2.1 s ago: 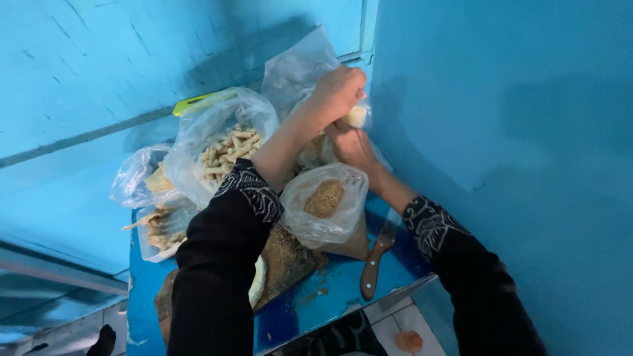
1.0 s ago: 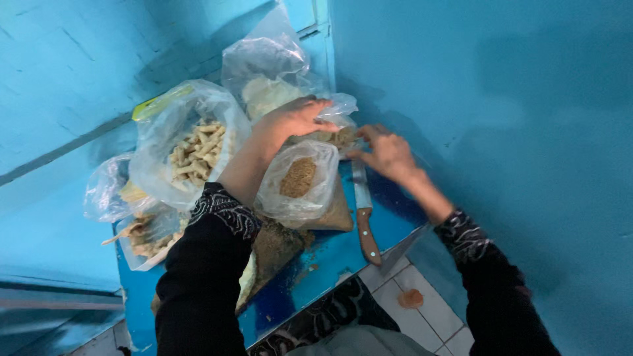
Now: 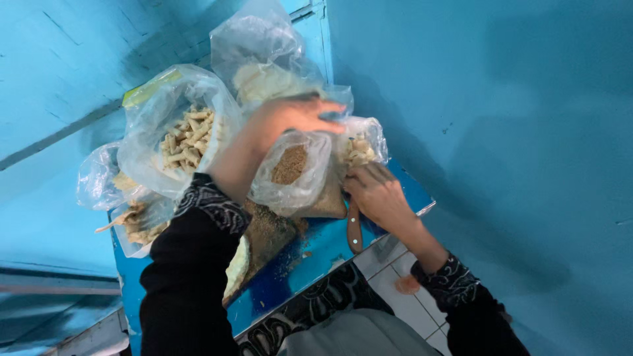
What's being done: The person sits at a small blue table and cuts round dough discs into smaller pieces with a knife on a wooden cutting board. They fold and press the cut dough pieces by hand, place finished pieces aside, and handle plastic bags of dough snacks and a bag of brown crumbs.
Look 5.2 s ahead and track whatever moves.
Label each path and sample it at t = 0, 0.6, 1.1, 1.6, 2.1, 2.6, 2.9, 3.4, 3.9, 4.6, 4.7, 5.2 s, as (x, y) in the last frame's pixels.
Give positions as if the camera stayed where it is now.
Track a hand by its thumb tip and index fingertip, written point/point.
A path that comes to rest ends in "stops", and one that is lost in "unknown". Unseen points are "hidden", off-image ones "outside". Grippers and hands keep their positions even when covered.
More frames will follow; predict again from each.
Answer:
knife with wooden handle: (353, 213) (353, 213) (380, 224) (490, 222) (234, 236) (208, 190) (203, 186) (213, 179) (207, 168) (219, 172) (217, 171) (222, 174)
long clear bag of dough pieces: (312, 103) (313, 34) stops
left hand: (340, 133)/(339, 108) (333, 110)/(330, 79) (227, 342)/(219, 300) outside/(124, 355) (184, 286)/(165, 275) (151, 207)/(133, 195) (127, 199)/(109, 181) (127, 172)/(125, 132) (127, 163)/(124, 105) (130, 158)/(135, 107) (131, 160)/(137, 107) (138, 167)/(150, 116)
right hand: (352, 195)/(348, 187) (337, 243)/(351, 208) (370, 290)/(367, 269) (436, 327)/(466, 298) (192, 285)/(169, 262) (157, 196)/(141, 176) (154, 194)/(137, 171) (164, 177)/(151, 153) (158, 154)/(143, 131) (178, 158)/(164, 133) (173, 156)/(158, 130) (181, 159)/(166, 135)

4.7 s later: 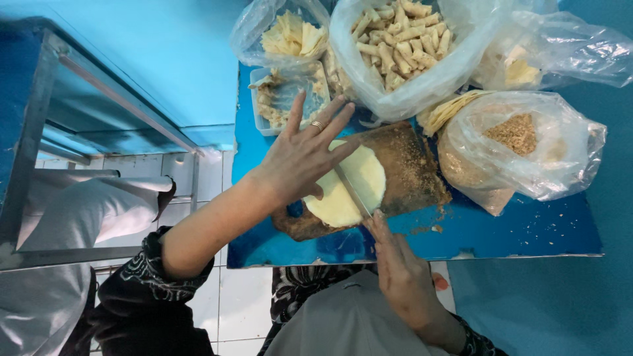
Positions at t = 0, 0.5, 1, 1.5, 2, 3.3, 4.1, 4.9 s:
knife with wooden handle: (364, 209) (376, 230) (387, 256) (386, 272) (390, 286) (423, 301) (410, 259) (418, 241)
left hand: (313, 201)/(356, 143) (320, 222)/(368, 167) (324, 244)/(380, 170) (327, 249)/(360, 215) (333, 265)/(361, 229) (344, 251)/(364, 215) (348, 236)/(368, 201) (351, 221)/(378, 173)
right hand: (377, 247)/(381, 211) (392, 272)/(394, 233) (403, 297)/(409, 260) (398, 317)/(401, 279) (404, 325)/(403, 289) (434, 336)/(436, 305) (428, 303)/(427, 271) (439, 289)/(438, 254)

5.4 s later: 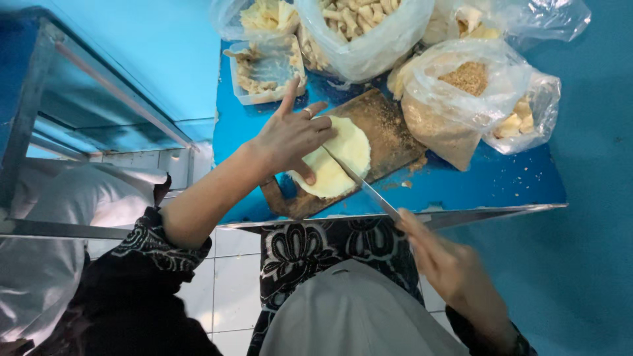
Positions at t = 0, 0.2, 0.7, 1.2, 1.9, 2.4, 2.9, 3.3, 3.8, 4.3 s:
knife with wooden handle: (387, 207) (397, 202) (362, 149) (350, 143) (344, 140) (459, 198) (520, 178) (470, 147) (469, 145) (473, 138)
pale yellow dough disc: (332, 158) (332, 158) (332, 158) (332, 158) (332, 158) (332, 158) (332, 158) (332, 158) (326, 137) (324, 134)
left hand: (305, 180)/(333, 131) (306, 175)/(344, 119) (313, 166)/(308, 67) (305, 157)/(335, 108) (302, 149)/(328, 102) (296, 142)/(321, 98) (315, 125)/(308, 102) (329, 124)/(318, 103) (332, 123)/(330, 83) (328, 119)/(326, 95)
right hand: (410, 240)/(405, 205) (430, 239)/(421, 203) (384, 177)/(377, 147) (369, 172)/(360, 139) (364, 172)/(355, 139) (487, 222)/(520, 183) (493, 206)/(513, 181) (434, 159)/(459, 145) (438, 148)/(466, 144) (452, 141)/(469, 136)

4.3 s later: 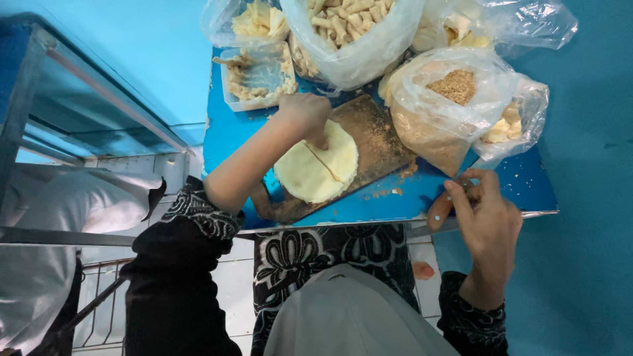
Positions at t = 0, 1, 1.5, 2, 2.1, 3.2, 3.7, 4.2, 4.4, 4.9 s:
knife with wooden handle: (471, 180) (404, 181) stops
pale yellow dough disc: (316, 162) (306, 157) (316, 153) (294, 165) (306, 164) (291, 160) (294, 156) (289, 159) (293, 147) (300, 137)
left hand: (320, 151)/(318, 125) (306, 138)/(308, 120) (305, 171)/(304, 139) (304, 184)/(299, 155) (301, 180)/(289, 144) (292, 212)/(265, 168) (278, 212)/(256, 171) (262, 176)/(193, 128) (294, 164)/(251, 105) (283, 140)/(280, 106)
right hand: (448, 183)/(467, 177) (326, 145)/(342, 135) (341, 146)/(349, 135) (358, 134)/(365, 116) (339, 149)/(333, 130) (277, 149)/(268, 137) (277, 147)/(260, 130) (284, 152)/(266, 132) (288, 139)/(282, 120) (306, 126)/(310, 110)

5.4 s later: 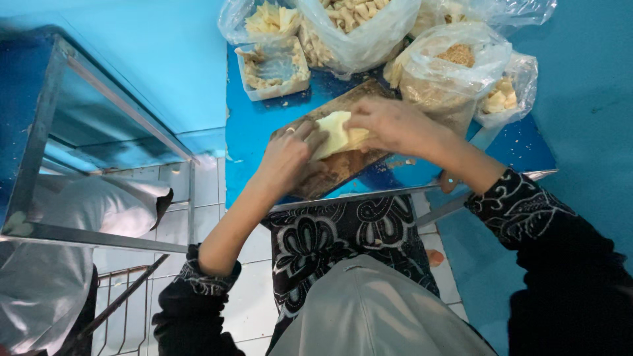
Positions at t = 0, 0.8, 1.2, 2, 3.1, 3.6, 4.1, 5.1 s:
knife with wooden handle: (481, 141) (481, 141) (484, 135) (599, 183) (393, 119) (369, 117) (357, 127) (383, 155)
pale yellow dough disc: (336, 135) (339, 134) (346, 139) (359, 147) (346, 150) (345, 154) (341, 158) (343, 165)
left hand: (321, 169)/(322, 135) (309, 154)/(312, 126) (345, 162)/(347, 106) (374, 156)/(373, 109) (322, 171)/(329, 147) (318, 167)/(330, 149) (314, 179)/(329, 152) (322, 201)/(319, 172)
right hand: (365, 147)/(349, 124) (416, 147)/(422, 128) (437, 166)/(480, 126) (596, 223)/(615, 203) (390, 176)/(385, 155) (374, 171)/(366, 146) (376, 166)/(363, 152) (391, 181)/(384, 140)

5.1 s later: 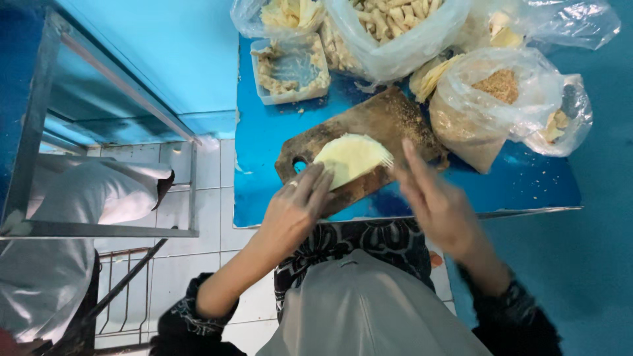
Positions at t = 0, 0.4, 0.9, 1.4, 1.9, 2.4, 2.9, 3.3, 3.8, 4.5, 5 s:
knife with wooden handle: (398, 170) (367, 174) (361, 180) (367, 181) (370, 177) (373, 166) (377, 173) (373, 177) outside (609, 150) (591, 131)
left hand: (329, 198)/(328, 171) (316, 199)/(325, 170) (323, 168)/(328, 142) (332, 158)/(349, 143) (334, 157)/(347, 146) (341, 162)/(352, 154) (340, 173)/(355, 156) (338, 177)/(356, 159) (337, 177)/(376, 141) (343, 174)/(346, 138) (338, 175)/(320, 164)
right hand: (400, 187)/(398, 148) (385, 207)/(385, 175) (373, 215)/(375, 182) (375, 213)/(381, 179) (377, 207)/(382, 172) (382, 203)/(382, 168) (387, 207)/(387, 174) (383, 214)/(382, 181) outside (604, 173)/(627, 156) (596, 152)/(616, 134)

